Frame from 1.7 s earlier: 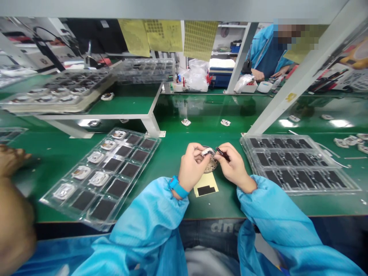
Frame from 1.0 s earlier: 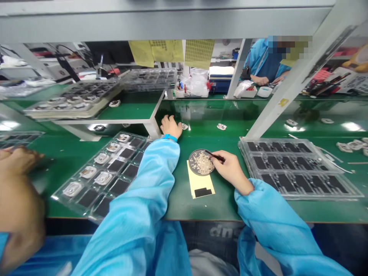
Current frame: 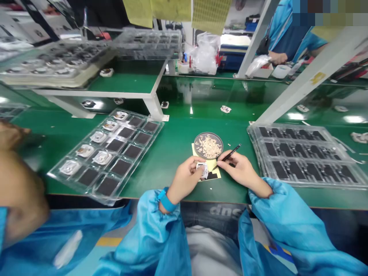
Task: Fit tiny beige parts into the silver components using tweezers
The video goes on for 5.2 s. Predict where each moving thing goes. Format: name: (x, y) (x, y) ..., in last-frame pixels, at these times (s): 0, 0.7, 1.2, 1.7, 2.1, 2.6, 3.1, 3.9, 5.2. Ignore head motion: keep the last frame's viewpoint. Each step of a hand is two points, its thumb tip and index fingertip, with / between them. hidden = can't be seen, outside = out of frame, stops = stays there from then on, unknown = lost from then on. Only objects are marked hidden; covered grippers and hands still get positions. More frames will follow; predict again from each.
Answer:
black tweezers: (228, 156) (231, 162) (232, 162) (231, 161) (338, 128) (342, 151) (303, 155) (225, 165) (218, 159)
silver watch-shaped housing: (202, 170) (204, 169) (204, 169) (206, 169) (208, 169) (202, 165) (202, 174) (206, 166) (203, 160)
left hand: (206, 167)/(205, 163) (206, 167)/(206, 164) (206, 166)/(207, 163) (206, 164)/(207, 162) (205, 165)/(203, 160) (205, 169)/(200, 155) (208, 169)/(204, 165) (204, 174)/(207, 158) (204, 166)/(205, 155)
right hand: (218, 162)/(218, 161) (218, 168)/(219, 164) (219, 168)/(220, 164) (217, 167)/(219, 166) (319, 131)/(305, 141) (325, 151)/(331, 149) unknown

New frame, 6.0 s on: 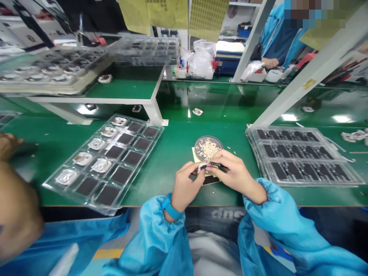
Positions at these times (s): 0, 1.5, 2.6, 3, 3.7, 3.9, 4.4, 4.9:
black tweezers: (219, 166) (238, 144) (233, 160) (233, 165) (232, 169) (234, 167) (238, 171) (341, 135)
silver watch-shaped housing: (203, 168) (168, 113) stops
silver watch-shaped housing: (197, 112) (196, 112) (205, 176) (205, 175) (204, 174) (204, 175) (209, 174) (212, 171)
left hand: (203, 170)/(208, 165) (202, 115)/(195, 111) (205, 174)/(205, 170) (205, 173)/(205, 170) (205, 173)/(205, 169) (206, 172)/(206, 168) (206, 171)/(206, 168) (205, 171)/(199, 163)
right hand: (210, 169)/(209, 165) (227, 149)/(224, 154) (221, 167)/(223, 165) (217, 172)/(220, 169) (217, 174)/(219, 171) (217, 175)/(220, 170) (227, 180)/(227, 178) (320, 137)/(329, 143)

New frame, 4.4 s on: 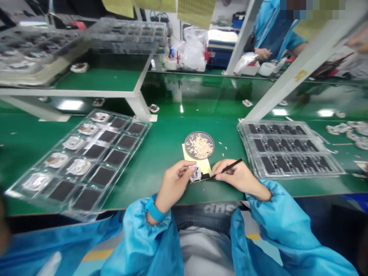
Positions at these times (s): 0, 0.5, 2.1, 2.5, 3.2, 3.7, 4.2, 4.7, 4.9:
black tweezers: (228, 168) (326, 129) hidden hidden (269, 140) (272, 138) (217, 154) (207, 154) (204, 156)
silver watch-shaped housing: (195, 173) (192, 170) (188, 176) (188, 175) (190, 175) (190, 175) (188, 173) (186, 165) (185, 162)
small screen and circuit board module: hidden hidden hidden hidden hidden hidden (200, 164) (189, 166) (188, 166)
left hand: (195, 169)/(196, 165) (194, 169)/(189, 161) (194, 174)/(191, 163) (195, 174)/(192, 164) (196, 172)/(192, 168) (194, 166)/(192, 168) (190, 164)/(189, 167) (179, 161)/(186, 156) (182, 164)/(187, 155)
right hand: (216, 177)/(217, 175) (306, 130)/(314, 136) unknown

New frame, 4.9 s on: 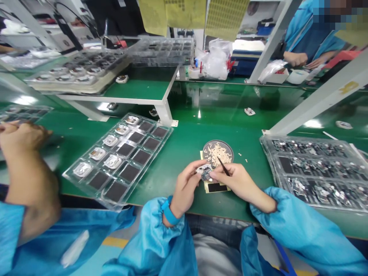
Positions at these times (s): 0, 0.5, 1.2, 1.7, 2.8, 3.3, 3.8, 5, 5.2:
black tweezers: (224, 166) (224, 163) (224, 163) (225, 167) (227, 164) (225, 165) (220, 174) (237, 155) (239, 157)
silver watch-shaped housing: (204, 170) (206, 170) (206, 171) (207, 170) (214, 168) (210, 167) (207, 170) (197, 114) (197, 114)
silver watch-shaped housing: (250, 111) (250, 111) (250, 111) (250, 111) (250, 111) (250, 111) (250, 111) (229, 111) (219, 121)
small screen and circuit board module: (207, 175) (206, 171) (206, 173) (207, 172) (214, 170) (211, 169) (207, 171) hidden hidden
left hand: (201, 172)/(206, 163) (209, 178)/(207, 162) (209, 177)/(209, 162) (211, 178)/(210, 162) (213, 172)/(216, 164) (210, 172)/(212, 165) (207, 173)/(213, 166) (232, 116)/(226, 111) (222, 130)/(217, 118)
right hand: (210, 174)/(212, 178) (211, 169)/(214, 176) (211, 169)/(214, 176) (211, 171)/(212, 165) (211, 169)/(216, 172) (210, 170)/(214, 166) (216, 174)/(212, 170) (232, 156)/(228, 159) (229, 163)/(227, 162)

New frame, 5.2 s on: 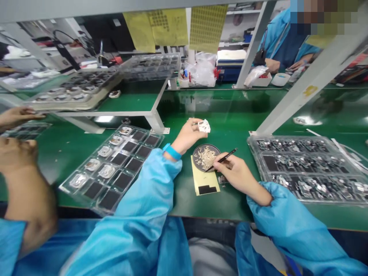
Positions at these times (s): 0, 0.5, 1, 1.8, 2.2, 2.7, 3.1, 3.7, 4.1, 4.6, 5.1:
black tweezers: (223, 159) (212, 172) (217, 168) (214, 173) (215, 172) (216, 173) (236, 169) (209, 170) (209, 175) (206, 168) (207, 166)
silver watch-shaped housing: (204, 126) (184, 181) (187, 180) (186, 179) (185, 177) (185, 178) (184, 176) (181, 180) (177, 178) (182, 170) (183, 170)
small screen and circuit board module: (223, 180) (223, 180) (223, 180) (223, 180) (223, 180) (223, 180) (223, 180) (200, 172) (196, 186) (192, 175) (192, 174)
left hand: (208, 135)/(204, 123) (195, 178)/(192, 176) (195, 178)/(193, 175) (195, 178)/(193, 175) (192, 175)/(194, 174) (191, 174)/(192, 173) (192, 179)/(189, 172) (193, 178)/(190, 175) (191, 176)/(190, 175) (191, 182)/(192, 163) (194, 179)/(192, 164)
right hand: (213, 165)/(213, 164) (204, 178)/(204, 177) (208, 173)/(209, 173) (206, 178)/(203, 175) (207, 177)/(205, 174) (208, 179)/(207, 178) (228, 173)/(227, 171) (200, 177)/(201, 175) (195, 186)/(198, 185) (193, 176)/(198, 179) (194, 173)/(198, 179)

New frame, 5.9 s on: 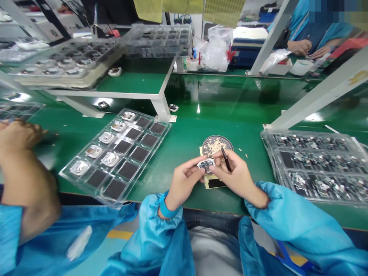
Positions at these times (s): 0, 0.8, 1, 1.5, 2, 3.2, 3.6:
black tweezers: (226, 159) (224, 165) (224, 166) (223, 169) (224, 164) (224, 160) (224, 161)
silver watch-shaped housing: (206, 164) (204, 171) (204, 172) (204, 170) (206, 169) (209, 166) (208, 167)
small screen and circuit board module: (207, 166) (203, 172) (204, 174) (204, 171) (206, 170) (209, 168) (208, 168)
left hand: (207, 170)/(207, 157) (207, 180)/(206, 163) (207, 180)/(205, 163) (206, 177)/(205, 162) (208, 177)/(206, 161) (204, 167)/(209, 159) (205, 169)/(210, 159)
right hand: (210, 170)/(213, 159) (214, 178)/(207, 173) (216, 178)/(207, 174) (214, 177)/(208, 173) (209, 173)/(210, 162) (210, 169)/(209, 165) (210, 168)/(210, 165)

